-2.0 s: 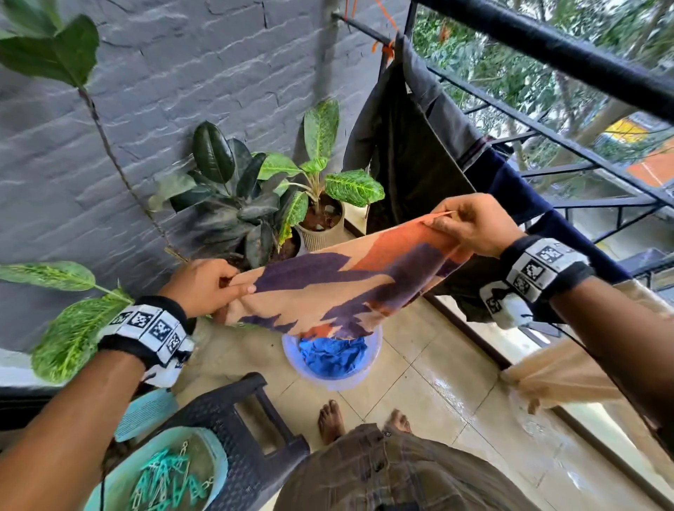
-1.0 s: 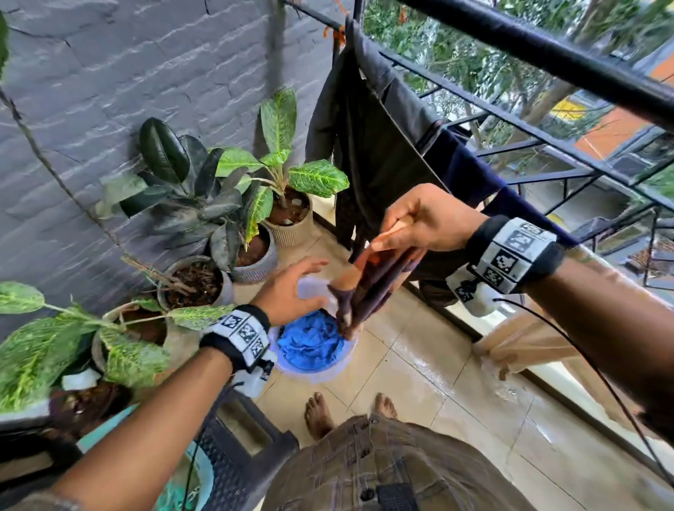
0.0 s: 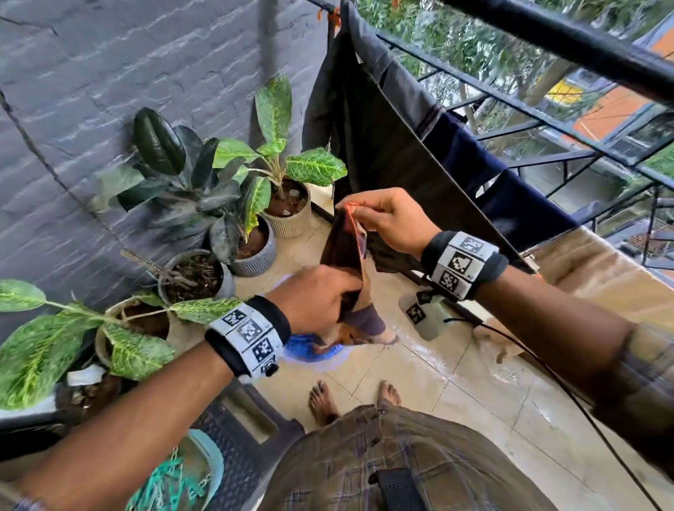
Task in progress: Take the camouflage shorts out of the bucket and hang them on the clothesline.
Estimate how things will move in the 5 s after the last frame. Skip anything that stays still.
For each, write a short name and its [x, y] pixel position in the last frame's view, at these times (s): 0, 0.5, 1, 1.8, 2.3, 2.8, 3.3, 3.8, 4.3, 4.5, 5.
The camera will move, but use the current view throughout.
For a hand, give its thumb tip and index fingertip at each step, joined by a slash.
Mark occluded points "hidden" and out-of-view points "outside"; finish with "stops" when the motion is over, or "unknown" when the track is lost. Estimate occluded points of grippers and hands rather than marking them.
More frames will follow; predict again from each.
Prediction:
orange and purple camouflage shorts: [352, 284] [321, 287] [318, 283] [324, 257] [317, 248] [392, 259] [605, 330] outside outside [665, 321] [584, 350]
left hand: [335, 294]/[356, 295] [342, 261]/[347, 223] [328, 218]/[321, 217] [322, 212]/[301, 201] [289, 112]/[270, 118] [350, 130]/[340, 131] [567, 169]/[546, 170] [601, 289]/[593, 273] outside outside [530, 271]/[535, 269]
right hand: [351, 211]/[340, 210] [343, 237]/[331, 243] [343, 239]/[345, 209] [341, 205]/[340, 216] [372, 276]/[392, 276] [499, 311]/[503, 321] outside outside outside outside outside

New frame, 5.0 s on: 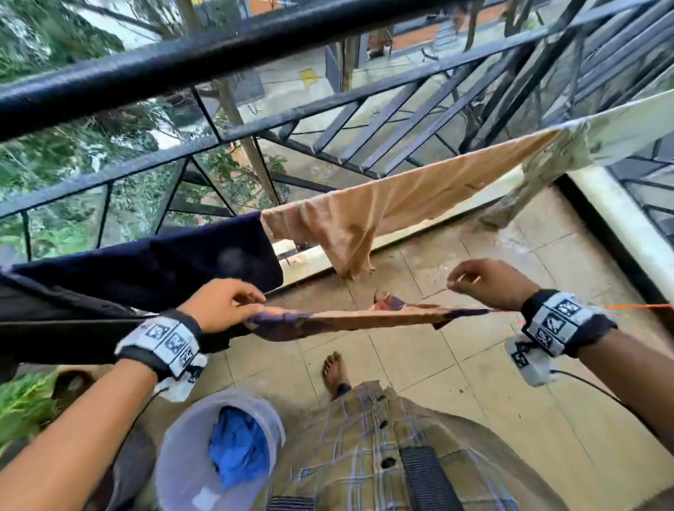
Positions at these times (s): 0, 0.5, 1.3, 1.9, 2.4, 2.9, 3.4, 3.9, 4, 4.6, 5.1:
orange and purple camouflage shorts: [358, 319] [361, 336] [365, 334] [372, 331] [374, 326] [380, 339] [376, 307] [384, 333] [385, 337] [397, 334] [387, 309]
left hand: [262, 313]/[264, 306] [254, 330]/[258, 330] [253, 326]/[255, 324] [237, 314]/[245, 299] [247, 310]/[262, 298] [262, 322]/[264, 319] [281, 332]/[273, 315] [261, 322]/[256, 325] [259, 324]/[249, 329] [266, 322]/[259, 323] [276, 317]/[281, 314]
right hand: [448, 288]/[451, 287] [486, 319]/[486, 322] [486, 311]/[512, 329] [499, 296]/[506, 316] [507, 304]/[519, 319] [510, 298]/[514, 300] [513, 314]/[511, 308] [533, 324]/[536, 331] [542, 322]/[545, 329] [569, 296]/[567, 308] [528, 296]/[538, 299]

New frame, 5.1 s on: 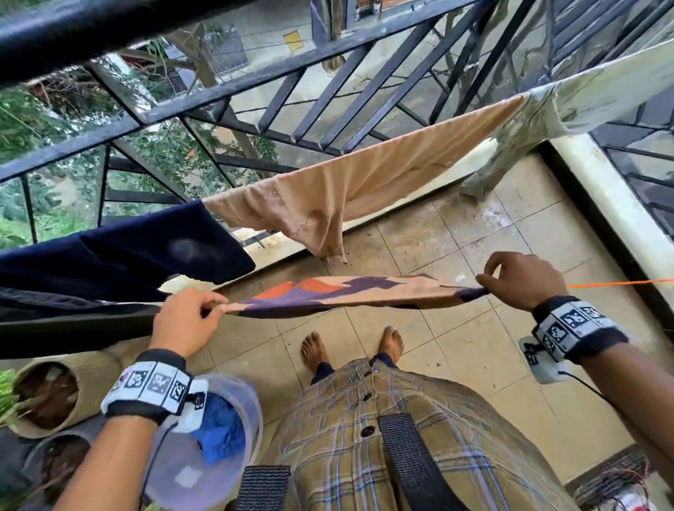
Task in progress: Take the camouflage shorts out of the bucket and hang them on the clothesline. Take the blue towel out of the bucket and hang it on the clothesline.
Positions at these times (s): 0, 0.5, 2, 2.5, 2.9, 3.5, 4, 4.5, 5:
orange and purple camouflage shorts: [353, 292] [358, 321] [327, 244] stops
blue towel: [220, 430] [220, 430] [220, 430] [220, 430] [220, 430] [220, 430] [213, 429] [183, 455] outside
left hand: [221, 310]/[227, 306] [236, 324]/[245, 321] [281, 462]/[283, 456] outside outside outside/[173, 510] [192, 509]/[179, 505] [184, 507]/[162, 498] outside
right hand: [479, 279]/[489, 282] [489, 310]/[472, 306] [329, 402]/[323, 399] [277, 490]/[278, 502] [201, 510]/outside [203, 460]/[208, 454] [226, 447]/[229, 437] [195, 471]/[193, 468] outside

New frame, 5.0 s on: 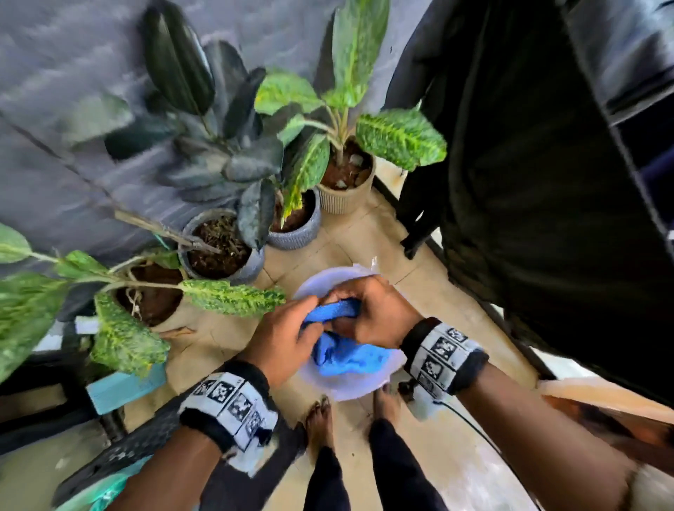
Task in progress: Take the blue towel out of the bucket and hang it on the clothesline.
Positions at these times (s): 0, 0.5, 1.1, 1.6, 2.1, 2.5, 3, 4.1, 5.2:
blue towel: [342, 339] [342, 338] [355, 399] [374, 426] [349, 407] [336, 418] [349, 423] [333, 389] [443, 489]
left hand: [320, 322]/[322, 312] [302, 265]/[333, 220] [273, 407]/[233, 338] [352, 445]/[351, 330] [333, 443]/[276, 419] [290, 382]/[243, 382] [251, 371]/[201, 379] [181, 398]/[220, 337] outside/[262, 506]
right hand: [332, 322]/[322, 312] [386, 311]/[400, 317] [381, 361]/[414, 344] [314, 352]/[264, 340] [449, 418]/[419, 365] [457, 366]/[472, 346] [455, 455]/[460, 379] [491, 385]/[506, 359] outside/[573, 494]

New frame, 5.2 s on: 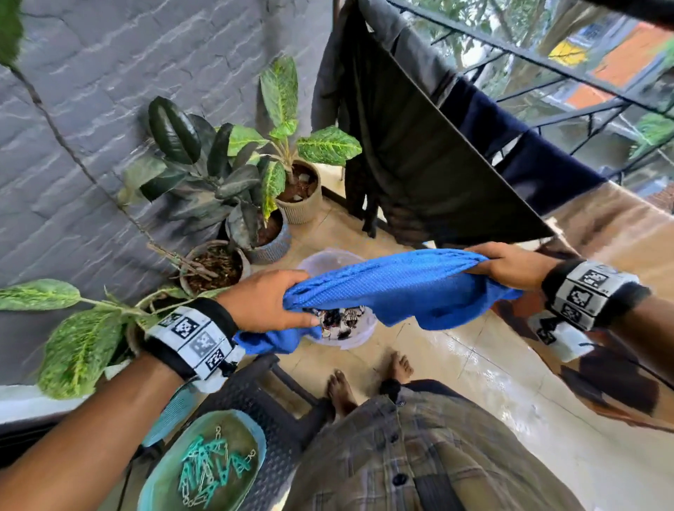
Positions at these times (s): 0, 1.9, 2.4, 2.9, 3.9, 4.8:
blue towel: [395, 287] outside outside outside outside outside
left hand: [321, 322]/[309, 303] outside outside outside outside outside
right hand: [464, 271]/[455, 270] outside outside outside outside outside

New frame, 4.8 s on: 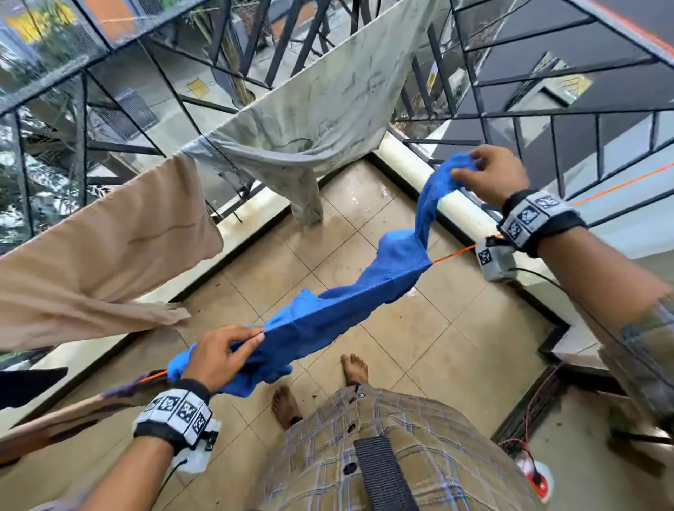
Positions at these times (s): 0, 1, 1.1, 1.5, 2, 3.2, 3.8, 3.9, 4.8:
blue towel: [332, 311] [304, 327] [304, 328] [345, 319] [342, 292] [339, 307] [350, 320] [349, 322] [334, 320]
left hand: [260, 340]/[266, 337] [241, 323]/[243, 325] [225, 321]/[223, 321] [203, 356]/[211, 347] [179, 349]/[182, 342] [125, 369]/[136, 360] [192, 380]/[187, 367] [188, 372]/[183, 349] [123, 413]/[132, 398]
right hand: [454, 173]/[460, 169] [400, 289]/[398, 290] [406, 287]/[399, 291] [454, 236]/[459, 249] [475, 205]/[473, 199] [519, 219]/[517, 219] [507, 239]/[494, 224] [501, 238]/[478, 222] [530, 229]/[522, 223]

